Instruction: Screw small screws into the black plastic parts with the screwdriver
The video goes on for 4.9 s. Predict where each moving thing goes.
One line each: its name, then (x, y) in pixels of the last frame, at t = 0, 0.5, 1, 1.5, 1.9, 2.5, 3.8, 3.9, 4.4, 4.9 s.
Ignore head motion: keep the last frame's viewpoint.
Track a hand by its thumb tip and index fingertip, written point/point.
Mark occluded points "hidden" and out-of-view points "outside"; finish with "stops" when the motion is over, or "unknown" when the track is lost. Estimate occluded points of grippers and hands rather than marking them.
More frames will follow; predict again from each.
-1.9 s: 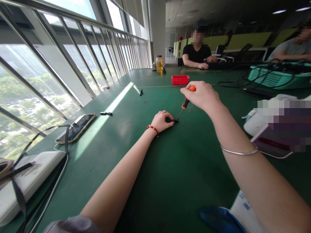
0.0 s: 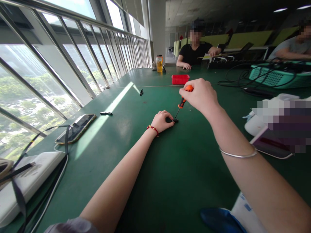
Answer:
right hand: (182, 92)/(183, 96) (178, 94)/(180, 98) (179, 93)/(180, 98) (180, 93)/(181, 98) (180, 94)/(181, 99) (179, 94)/(181, 96) (175, 89)/(179, 96) (176, 88)/(179, 94) (172, 96)/(175, 93) (172, 96)/(175, 92)

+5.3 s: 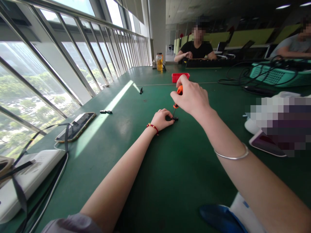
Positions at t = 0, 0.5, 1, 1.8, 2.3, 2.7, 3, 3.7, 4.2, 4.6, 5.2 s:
orange and black screwdriver: (177, 102) (177, 102) (177, 103) (178, 103) (176, 104) (178, 103) (182, 101) (190, 119) stops
left hand: (173, 121)/(172, 119) (174, 121)/(172, 119) (174, 121)/(172, 119) (174, 121)/(172, 119) (173, 121)/(172, 120) (173, 121)/(172, 120) (173, 121)/(172, 119) (172, 119)/(173, 118) (176, 115)/(174, 117) (173, 118)/(173, 120) (174, 118)/(173, 122)
right hand: (172, 90)/(176, 90) (171, 92)/(176, 91) (170, 91)/(176, 94) (174, 89)/(178, 93) (170, 98)/(175, 95) (173, 95)/(178, 95) (177, 90)/(180, 92) (176, 118)/(176, 114) (179, 119)/(176, 117) (178, 120)/(174, 119) (176, 120)/(173, 118)

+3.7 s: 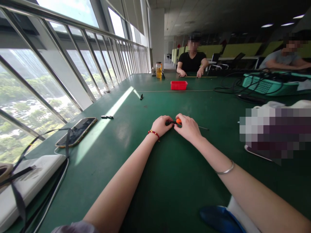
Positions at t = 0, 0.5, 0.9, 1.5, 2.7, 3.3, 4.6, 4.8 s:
orange and black screwdriver: (190, 125) (189, 123) (188, 124) (188, 124) (188, 117) (181, 119) stops
small black plastic part: (172, 122) (174, 122) (174, 124) (175, 123) (168, 115) (169, 117) (175, 121) (175, 121)
left hand: (172, 124)/(173, 123) (176, 120)/(174, 122) (174, 123)/(173, 126) (174, 123)/(173, 127) (169, 114)/(169, 116) (171, 116)/(170, 117) (175, 122)/(174, 121) (175, 122)/(175, 122)
right hand: (177, 124)/(176, 120) (179, 124)/(176, 123) (178, 126)/(174, 124) (176, 125)/(173, 124) (186, 115)/(193, 116) (178, 123)/(176, 120) stops

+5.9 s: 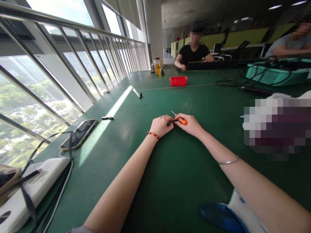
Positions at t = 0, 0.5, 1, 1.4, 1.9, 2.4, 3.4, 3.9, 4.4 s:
orange and black screwdriver: (180, 119) (180, 120) (179, 122) (182, 129) (182, 141) (183, 142) (185, 146) stops
small black plastic part: (172, 122) (174, 122) (174, 124) (176, 130) (176, 142) (177, 142) (179, 147) stops
left hand: (172, 124)/(174, 123) (172, 123)/(174, 123) (174, 124)/(172, 125) (174, 132)/(173, 132) (174, 144)/(174, 142) (174, 145)/(176, 144) (176, 149)/(178, 148) stops
right hand: (176, 123)/(175, 121) (176, 124)/(176, 122) (176, 126)/(175, 124) (178, 134)/(177, 131) (178, 146)/(176, 142) (180, 148)/(179, 145) (184, 152)/(182, 149) stops

